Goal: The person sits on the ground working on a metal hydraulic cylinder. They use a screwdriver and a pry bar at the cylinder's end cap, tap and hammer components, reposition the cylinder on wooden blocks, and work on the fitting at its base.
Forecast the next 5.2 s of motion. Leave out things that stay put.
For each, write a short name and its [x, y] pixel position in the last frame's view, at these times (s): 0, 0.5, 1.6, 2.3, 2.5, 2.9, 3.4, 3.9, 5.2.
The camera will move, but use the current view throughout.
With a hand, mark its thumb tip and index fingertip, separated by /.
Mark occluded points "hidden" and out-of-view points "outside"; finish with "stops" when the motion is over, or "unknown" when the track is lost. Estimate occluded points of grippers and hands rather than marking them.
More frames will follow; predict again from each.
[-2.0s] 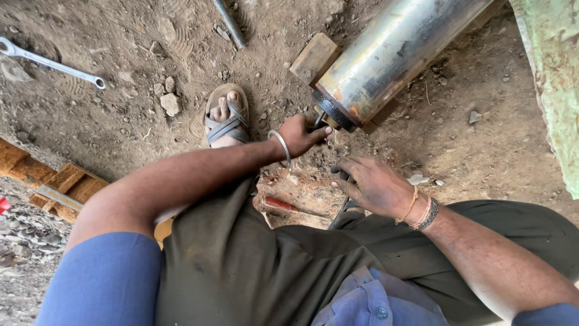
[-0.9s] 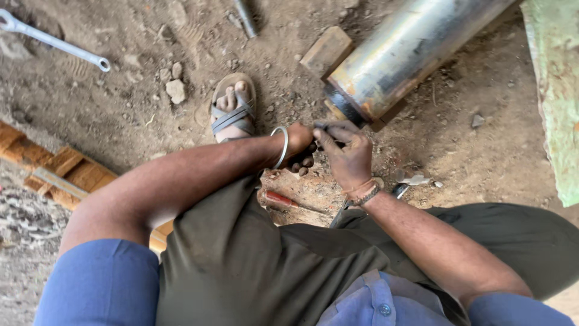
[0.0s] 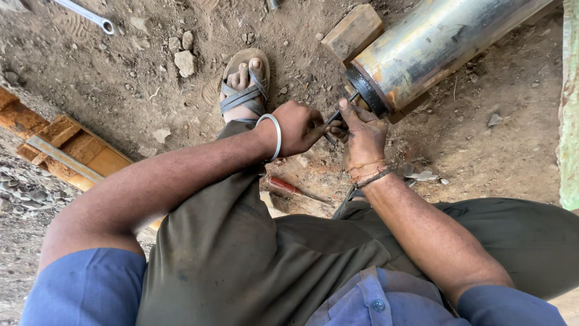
black L-shaped hex key: [335, 115] [338, 111] [340, 104] [339, 107] [340, 106] [339, 107] [336, 113] [332, 118] [338, 117]
left hand: [327, 133]/[317, 128] [320, 130]/[310, 125] [320, 121]/[306, 106] [322, 124]/[325, 117] [324, 120]/[327, 117] [317, 131]/[321, 122] [314, 135]/[316, 129] [305, 125]/[303, 114] [312, 141]/[313, 132]
right hand: [344, 103]/[342, 108] [343, 105]/[341, 113] [334, 114]/[331, 112] [330, 126]/[328, 129] [327, 133]/[324, 142] [321, 139]/[318, 140] [330, 127]/[323, 119] [336, 118]/[337, 110] [337, 116]/[334, 120]

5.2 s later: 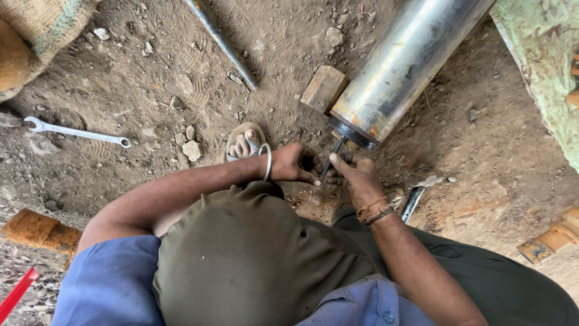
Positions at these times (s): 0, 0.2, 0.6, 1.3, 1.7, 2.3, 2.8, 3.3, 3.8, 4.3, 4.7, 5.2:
large steel hydraulic cylinder: [405, 67] [405, 67] [405, 67] [405, 67] [403, 59] [391, 80] [410, 63] [427, 49] [442, 40] [451, 36] [465, 23] [465, 23]
black L-shaped hex key: [332, 158] [333, 157] [327, 159] [318, 152] [308, 159] [317, 160] [319, 169] [337, 166] [358, 163] [381, 159] [533, 202] [424, 150]
left hand: [317, 185]/[315, 176] [319, 182]/[315, 174] [301, 159]/[307, 149] outside [425, 79]/[424, 58] [435, 95]/[421, 74] [446, 122]/[440, 106] [479, 168]/[477, 160] [474, 107]/[464, 90] [439, 116]/[428, 104] outside/[500, 135] outside
right hand: [331, 158]/[330, 161] [334, 154]/[330, 152] [327, 150]/[330, 153] [317, 154]/[316, 153] [309, 149]/[312, 148] [318, 147]/[317, 143] [318, 151]/[317, 158] [334, 142]/[339, 150] [325, 140]/[332, 152] [364, 168]/[373, 167] [518, 191]/[508, 185] [443, 139]/[434, 152]

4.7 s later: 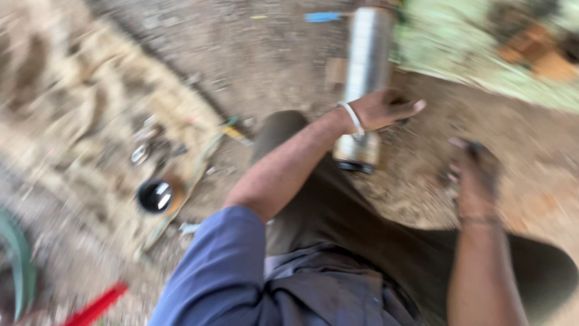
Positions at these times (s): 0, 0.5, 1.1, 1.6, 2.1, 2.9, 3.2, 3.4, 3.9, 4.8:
large steel hydraulic cylinder: [365, 81] [365, 81] [365, 81] [360, 109] [355, 110] [355, 111] stops
black L-shaped hex key: [470, 149] [420, 162] [389, 178] [372, 185] [366, 188] [373, 192] stops
left hand: [417, 106]/[398, 124] [189, 155]/[198, 155] [371, 95]/[366, 96] [364, 147]/[363, 136] [374, 142]/[344, 116] [378, 132]/[337, 117] stops
right hand: [452, 147]/[451, 148] [423, 148]/[429, 160] [390, 178]/[388, 176] [377, 185]/[375, 182] [374, 187]/[377, 182] [357, 181]/[359, 183] stops

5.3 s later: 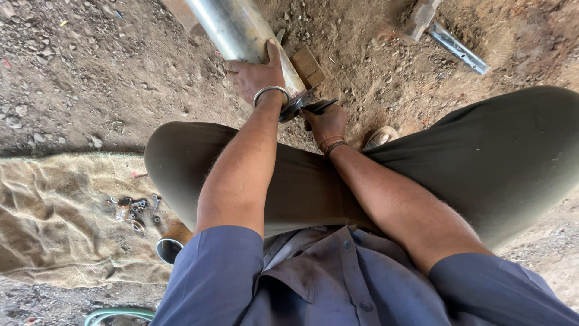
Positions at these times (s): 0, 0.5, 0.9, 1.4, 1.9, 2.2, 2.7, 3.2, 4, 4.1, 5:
large steel hydraulic cylinder: [239, 36] [230, 20] [218, 1] [219, 9] [231, 29] [230, 20] [236, 36] [240, 44] [241, 43] [243, 48] [244, 49]
black L-shaped hex key: [320, 106] [321, 107] [329, 105] [331, 104] [330, 107] [332, 105] [330, 108] [328, 109] [325, 111] [323, 115] [314, 118]
metal-handled sledge hammer: [446, 40] [446, 40] [446, 40] [445, 30] [433, 28] [416, 89] [399, 97] [395, 100] [406, 96] [387, 121] [365, 134]
left hand: [272, 42]/[221, 64] [271, 38]/[216, 56] [321, 115]/[318, 101] [308, 117]/[308, 114] [313, 116]/[304, 112] [317, 114]/[312, 107] [314, 107]/[315, 87] [322, 121]/[318, 81] [314, 117]/[313, 80] [312, 115]/[310, 80] [315, 126]/[309, 77]
right hand: [303, 111]/[306, 112] [327, 108]/[322, 103] [339, 106]/[340, 108] [428, 37]/[435, 17] [420, 36]/[429, 30] [392, 72]/[392, 79] [378, 110]/[382, 104] [382, 106]/[383, 100] [381, 110]/[372, 100] [373, 120]/[374, 114] [365, 125]/[368, 119]

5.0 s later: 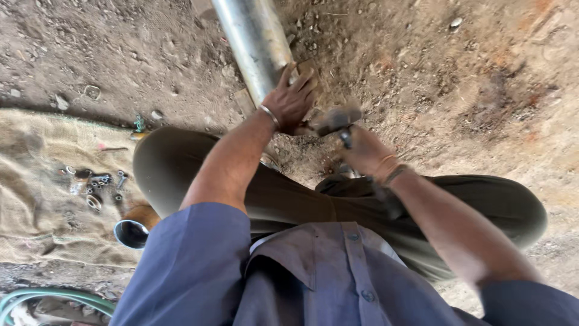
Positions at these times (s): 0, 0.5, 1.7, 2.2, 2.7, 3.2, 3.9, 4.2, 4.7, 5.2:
large steel hydraulic cylinder: [255, 47] [257, 51] [255, 34] [255, 42] [254, 41] [257, 46] [257, 45] [255, 44] [257, 45] [261, 48]
black L-shaped hex key: [309, 127] [307, 125] [303, 121] hidden hidden hidden [282, 135] [303, 121] [306, 124] [297, 128]
metal-handled sledge hammer: [355, 152] [349, 160] [406, 42] stops
left hand: [309, 134]/[311, 88] [309, 130]/[315, 90] [284, 37]/[218, 29] [282, 40]/[219, 35] stops
right hand: [353, 143]/[356, 137] [338, 150]/[342, 146] [298, 110]/[300, 130] [281, 154]/[274, 151] [266, 164]/[260, 160] [240, 159]/[230, 156] [271, 123]/[271, 131] [299, 110]/[302, 106] [324, 121]/[318, 122] [287, 149]/[281, 136]

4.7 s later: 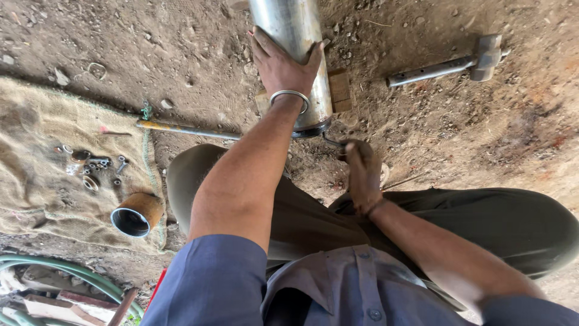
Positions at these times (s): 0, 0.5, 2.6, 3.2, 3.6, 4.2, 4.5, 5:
large steel hydraulic cylinder: [291, 47] [295, 51] hidden [289, 89] [290, 93] [294, 92] [291, 90] [286, 88]
black L-shaped hex key: [332, 141] [318, 138] [326, 134] [329, 139] [333, 138] [311, 143] [321, 138] [333, 141]
right hand: [353, 142]/[344, 140] [304, 159]/[299, 145] [311, 138]/[314, 130] [333, 114]/[321, 121] [354, 119]/[347, 127] [285, 137]/[283, 146] [297, 131]/[297, 136] [349, 128]/[341, 130]

